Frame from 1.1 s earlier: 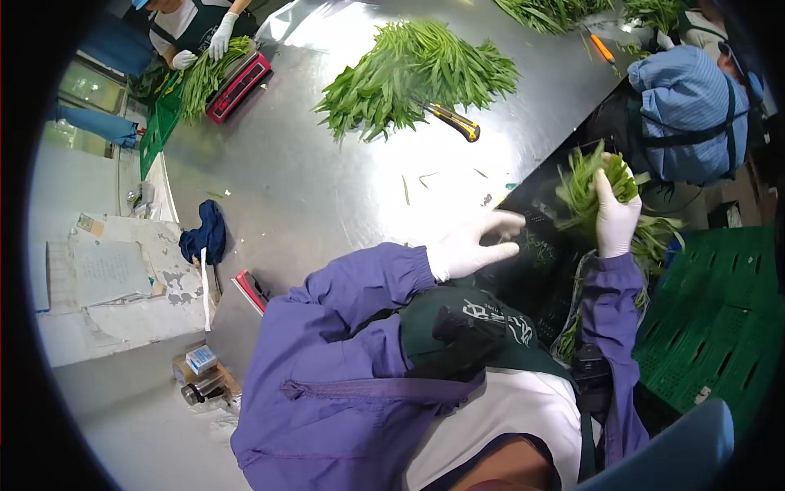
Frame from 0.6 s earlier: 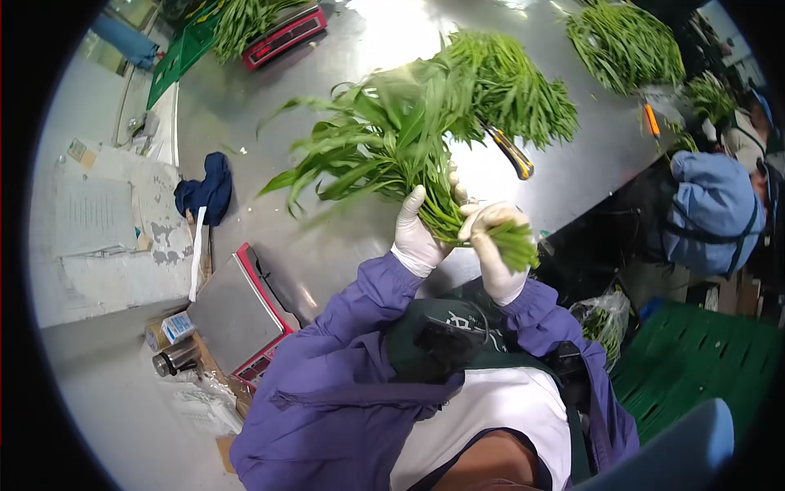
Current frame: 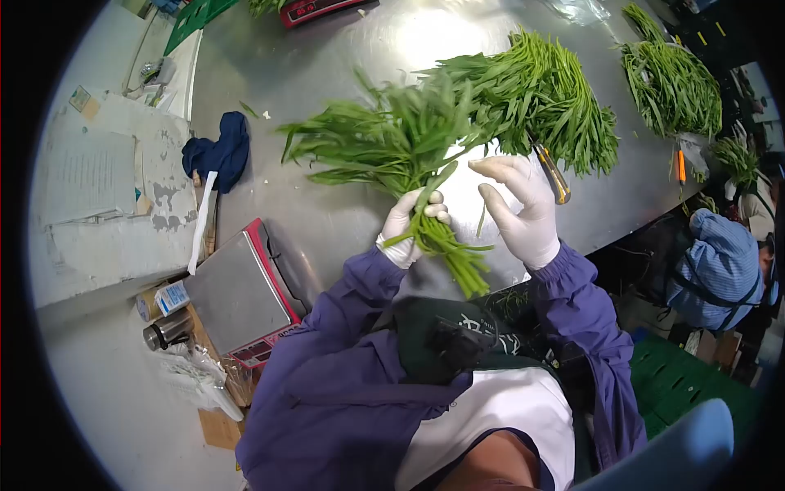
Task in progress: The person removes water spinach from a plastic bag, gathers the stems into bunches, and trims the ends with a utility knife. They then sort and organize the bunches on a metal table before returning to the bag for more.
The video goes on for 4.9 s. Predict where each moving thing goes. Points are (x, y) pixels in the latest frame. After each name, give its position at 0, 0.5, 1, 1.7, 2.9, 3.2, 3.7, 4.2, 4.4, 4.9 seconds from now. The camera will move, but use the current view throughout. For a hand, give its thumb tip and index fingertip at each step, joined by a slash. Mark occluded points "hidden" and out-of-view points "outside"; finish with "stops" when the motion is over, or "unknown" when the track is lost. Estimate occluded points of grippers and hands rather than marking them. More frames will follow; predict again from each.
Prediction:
bunch of water spinach: (407, 166) (441, 196) (469, 213) (467, 201) (455, 182) (373, 238) (309, 14) (398, 78) hidden hidden
left hand: (416, 186)/(428, 193) (468, 227)/(474, 224) (480, 244)/(484, 241) (463, 225)/(473, 230) (417, 253)/(418, 196) (404, 262)/(438, 209) (323, 39)/(327, 18) (425, 85)/(426, 52) (574, 269)/(596, 255) (575, 362)/(573, 358)
right hand: (483, 197)/(474, 169) (446, 182)/(453, 161) (508, 194)/(496, 166) (640, 300)/(644, 295) (473, 247)/(462, 224) (457, 286)/(435, 266) (509, 203)/(509, 194) (555, 302)/(556, 297) (555, 353)/(556, 349) (561, 381)/(562, 380)

